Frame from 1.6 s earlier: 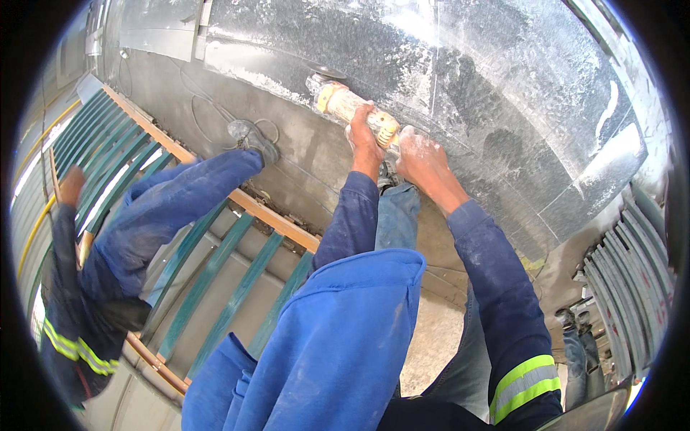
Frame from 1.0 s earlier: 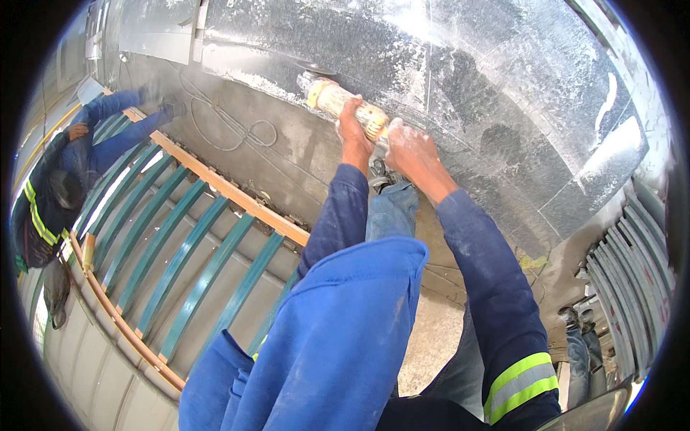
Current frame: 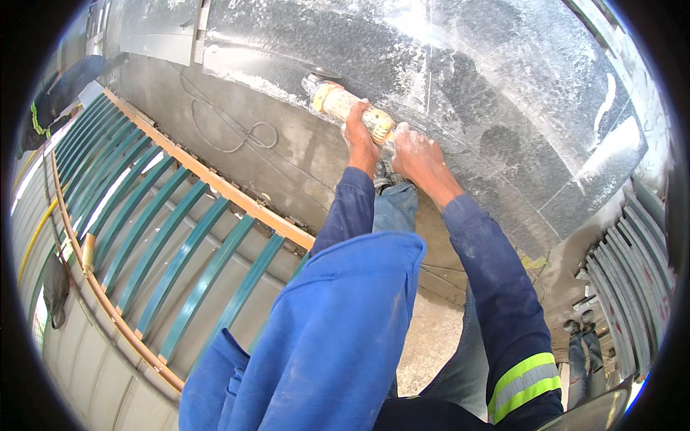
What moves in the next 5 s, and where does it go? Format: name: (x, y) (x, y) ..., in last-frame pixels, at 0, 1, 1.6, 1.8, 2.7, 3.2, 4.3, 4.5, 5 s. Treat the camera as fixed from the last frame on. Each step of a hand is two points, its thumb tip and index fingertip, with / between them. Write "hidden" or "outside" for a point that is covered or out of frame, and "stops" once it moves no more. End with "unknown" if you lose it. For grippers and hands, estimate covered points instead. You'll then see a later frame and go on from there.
dusty yellow angle grinder: (347, 107) (339, 100) (343, 103) (344, 106) (359, 115) (346, 106) (357, 113) (340, 102) (358, 114)
left hand: (362, 102)/(364, 103) (355, 95)/(357, 96) (357, 98)/(360, 98) (362, 100)/(364, 101) (373, 111)/(377, 111) (365, 101)/(366, 102) (372, 111)/(375, 111) (356, 95)/(358, 97) (372, 109)/(376, 109)
right hand: (402, 153)/(406, 137) (394, 142)/(396, 127) (398, 147)/(400, 131) (400, 150)/(404, 134) (414, 162)/(417, 146) (402, 150)/(406, 135) (413, 161)/(417, 144) (393, 142)/(396, 127) (410, 159)/(415, 146)

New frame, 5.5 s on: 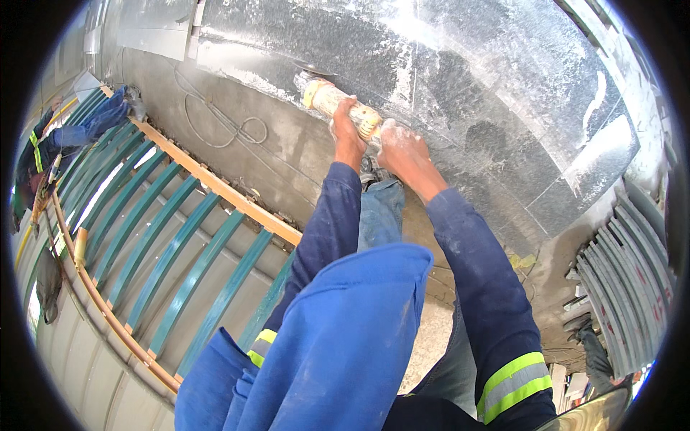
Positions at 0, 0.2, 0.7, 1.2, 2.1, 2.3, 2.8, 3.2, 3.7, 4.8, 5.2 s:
dusty yellow angle grinder: (335, 105) (345, 110) (344, 108) (334, 103) (346, 115) (340, 108) (336, 100) (346, 107) (343, 105) (343, 106) (347, 109)
right hand: (388, 148)/(393, 133) (399, 156)/(403, 141) (395, 155)/(401, 138) (387, 146)/(392, 131) (399, 160)/(404, 145) (395, 153)/(400, 138) (388, 142)/(392, 127) (403, 151)/(408, 138) stops

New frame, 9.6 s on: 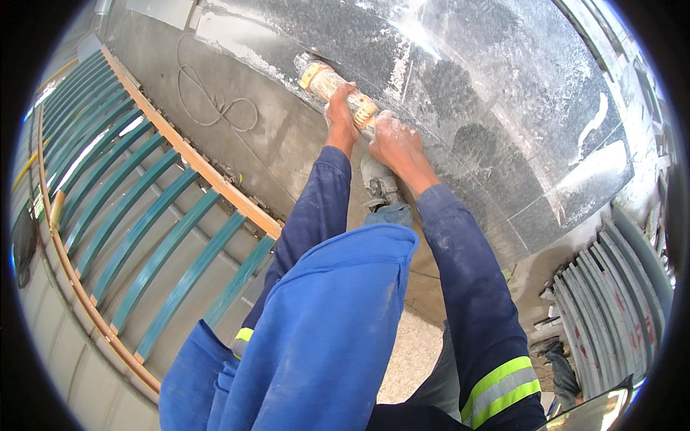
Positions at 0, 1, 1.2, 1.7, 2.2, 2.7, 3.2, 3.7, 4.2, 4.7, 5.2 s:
dusty yellow angle grinder: (332, 89) (345, 101) (340, 96) (346, 102) (346, 102) (341, 95) (340, 94) (348, 102) (349, 104) (343, 97) (341, 95)
left hand: (352, 85)/(353, 87) (365, 100)/(365, 101) (359, 92)/(360, 94) (365, 100)/(368, 100) (364, 100)/(365, 102) (359, 92)/(361, 95) (358, 91)/(359, 92) (364, 99)/(365, 101) (367, 102)/(368, 103) (362, 95)/(363, 96) (361, 93)/(362, 95)
right hand: (384, 137)/(388, 125) (396, 153)/(401, 141) (389, 145)/(395, 131) (397, 154)/(403, 141) (397, 156)/(402, 143) (391, 147)/(396, 134) (389, 143)/(395, 131) (397, 155)/(403, 141) (398, 158)/(404, 145) (392, 148)/(397, 136) (391, 148)/(397, 134)

